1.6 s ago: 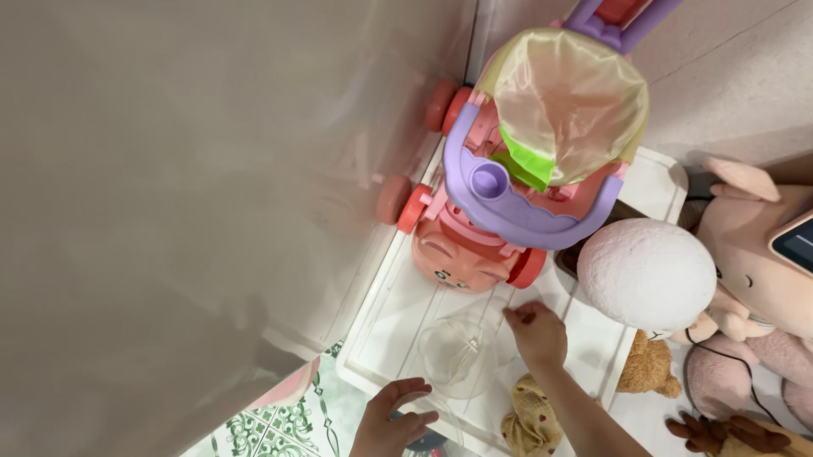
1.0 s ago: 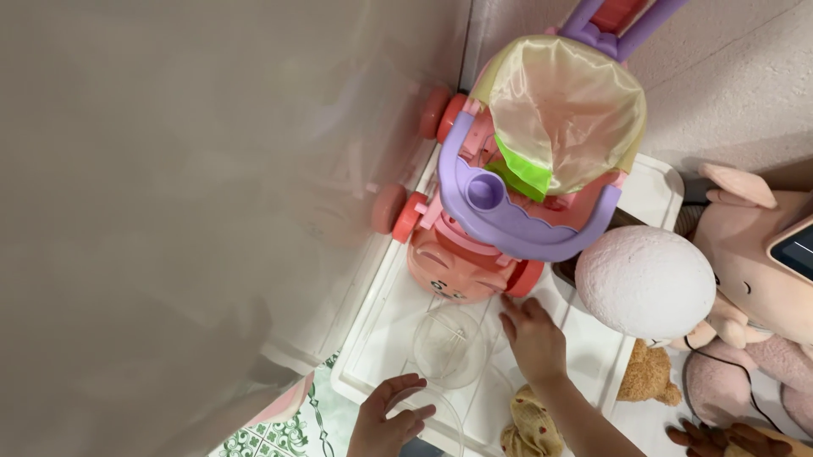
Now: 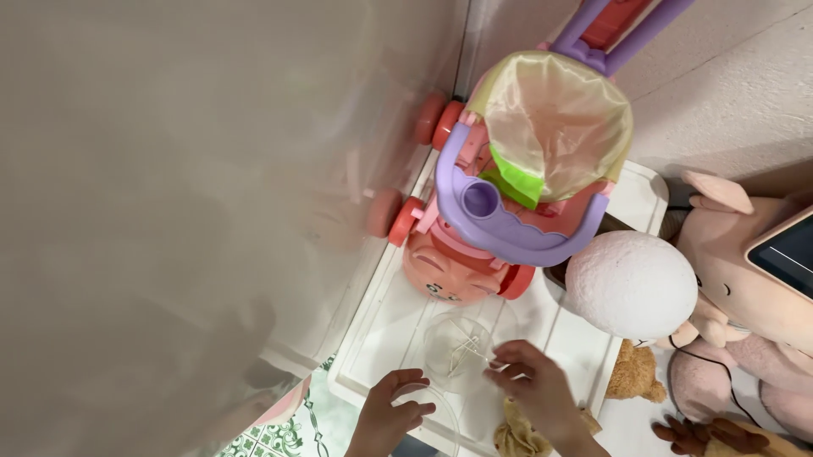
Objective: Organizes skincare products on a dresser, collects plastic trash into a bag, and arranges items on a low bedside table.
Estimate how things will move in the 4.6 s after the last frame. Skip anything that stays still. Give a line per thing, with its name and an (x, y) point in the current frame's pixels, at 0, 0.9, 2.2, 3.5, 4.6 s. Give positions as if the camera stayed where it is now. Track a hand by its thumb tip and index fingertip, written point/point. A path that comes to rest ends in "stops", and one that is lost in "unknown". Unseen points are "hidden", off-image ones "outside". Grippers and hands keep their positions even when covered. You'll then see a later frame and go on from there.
white globe lamp with wooden base: (629, 283) (618, 285) (617, 293) (617, 293) (631, 210)
left hand: (415, 409)/(418, 377) (593, 270)/(542, 264) (555, 283)/(546, 278) (522, 327)/(526, 323) (573, 223)/(601, 221)
right hand: (497, 365)/(505, 354) (668, 297)/(633, 296) (656, 229)/(660, 233) (695, 331)/(658, 334) (714, 207)/(665, 203)

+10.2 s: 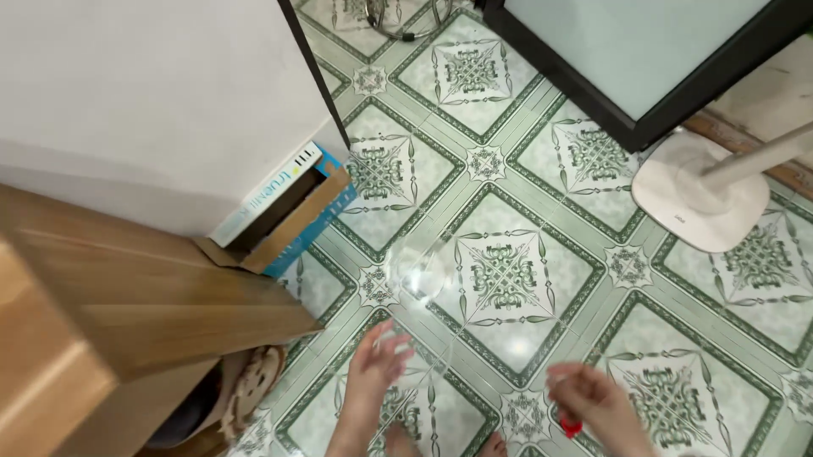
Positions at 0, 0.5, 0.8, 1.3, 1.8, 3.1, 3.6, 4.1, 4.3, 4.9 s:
clear plastic tub with hinged lid: (419, 279) (383, 313) (383, 321) (398, 304) (496, 253) outside outside outside outside outside
white cotton swab: hidden hidden (434, 343) (438, 309) hidden hidden hidden hidden hidden hidden
left hand: (391, 343)/(392, 320) (372, 355)/(371, 344) (374, 355)/(374, 345) (384, 348)/(384, 335) (443, 313)/(447, 298) outside outside outside outside outside
right hand: (557, 380)/(553, 371) (444, 352)/(446, 354) (431, 348)/(439, 348) (441, 302)/(440, 304) (518, 256)/(513, 232) outside outside outside outside outside

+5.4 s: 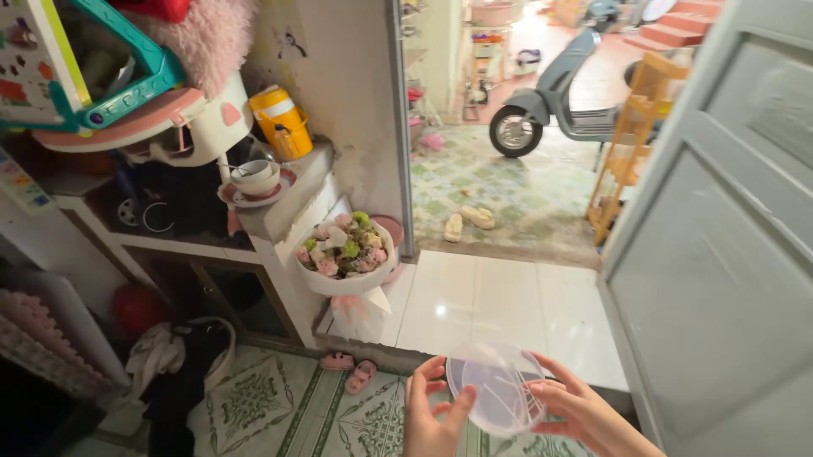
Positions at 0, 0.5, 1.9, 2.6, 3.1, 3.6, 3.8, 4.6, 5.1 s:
clear plastic tub with hinged lid: (498, 387) (479, 243) (432, 209) (423, 165) (448, 126) (441, 90) (447, 81) (405, 97) (381, 152)
white tissue: (335, 237) (335, 237) (329, 245) (419, 107) (460, 100) (452, 75) (453, 66) (408, 93) (384, 145)
left hand: (467, 388)/(436, 359) (468, 235)/(455, 243) (352, 249)/(345, 253) (412, 127)/(411, 127) (454, 100)/(448, 93) (447, 77)/(440, 73) (453, 65)/(447, 60) (412, 142)/(409, 147) (391, 179)/(387, 182)
right hand: (535, 375)/(525, 353) (501, 223)/(488, 230) (433, 197)/(433, 203) (435, 153)/(433, 159) (466, 119)/(463, 126) (457, 75)/(449, 90) (455, 73)/(452, 83) (410, 91)/(408, 100) (384, 146)/(379, 151)

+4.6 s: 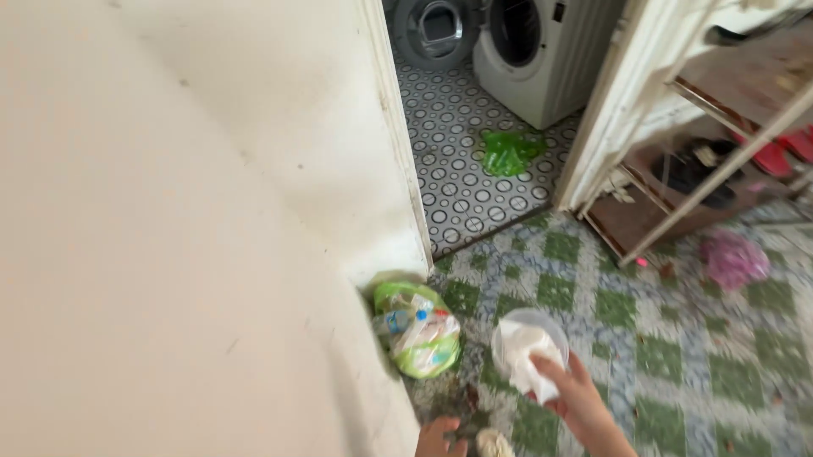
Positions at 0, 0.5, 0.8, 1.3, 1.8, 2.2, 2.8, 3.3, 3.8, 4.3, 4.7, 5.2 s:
clear plastic tub with hinged lid: (528, 345) (463, 317) (417, 325) (406, 293) (413, 320) (405, 323) (435, 314) (449, 309) stops
white tissue: (528, 359) (471, 327) (418, 331) (411, 298) (421, 329) (412, 331) (447, 325) (457, 322) (453, 320) stops
plastic bottle with blue cap: (398, 320) (398, 320) (398, 320) (388, 318) (386, 311) (386, 311) (388, 311) (389, 306) (389, 310) (390, 308) (397, 314) (408, 312)
green plastic trash bag: (417, 329) (417, 329) (417, 329) (417, 329) (415, 321) (416, 319) (410, 313) stops
left hand: (460, 430)/(453, 421) (430, 381)/(426, 375) (415, 360)/(407, 351) (385, 327)/(380, 324) (417, 340)/(405, 352) (418, 357)/(422, 366) (405, 323)/(396, 300) (403, 314)/(386, 309) (399, 319)/(382, 310) (401, 313)/(386, 309) (408, 327)/(395, 312) (417, 321)/(405, 308)
right hand: (541, 357)/(547, 342) (467, 320)/(477, 301) (421, 323)/(424, 307) (409, 298)/(418, 283) (420, 320)/(419, 301) (413, 336)/(400, 311) (443, 326)/(441, 302) (454, 318)/(457, 297) (452, 315)/(457, 295) stops

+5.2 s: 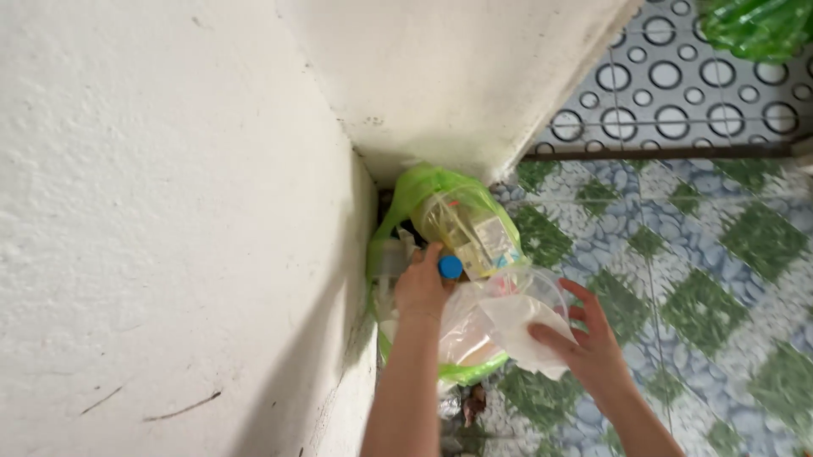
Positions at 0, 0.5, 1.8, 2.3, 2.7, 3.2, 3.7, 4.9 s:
clear plastic tub with hinged lid: (523, 306) (546, 302) (403, 258) (404, 247) (404, 249) (404, 249) hidden hidden
white tissue: (523, 331) (549, 327) (447, 253) (453, 261) (434, 262) (434, 262) hidden hidden
plastic bottle with blue cap: (441, 267) (443, 270) (469, 262) (469, 262) (469, 262) (469, 262) (469, 262) hidden
green plastic trash bag: (447, 274) (447, 274) (467, 276) (461, 274) (452, 282) (490, 295) (490, 295) hidden
left hand: (448, 282)/(436, 245) (480, 271)/(457, 256) (395, 296)/(371, 277) (414, 310)/(382, 279) (395, 327)/(380, 290) unknown
right hand: (532, 328)/(561, 281) (554, 325)/(586, 282) (411, 289)/(403, 285) (409, 268)/(392, 253) (523, 315)/(523, 276) unknown

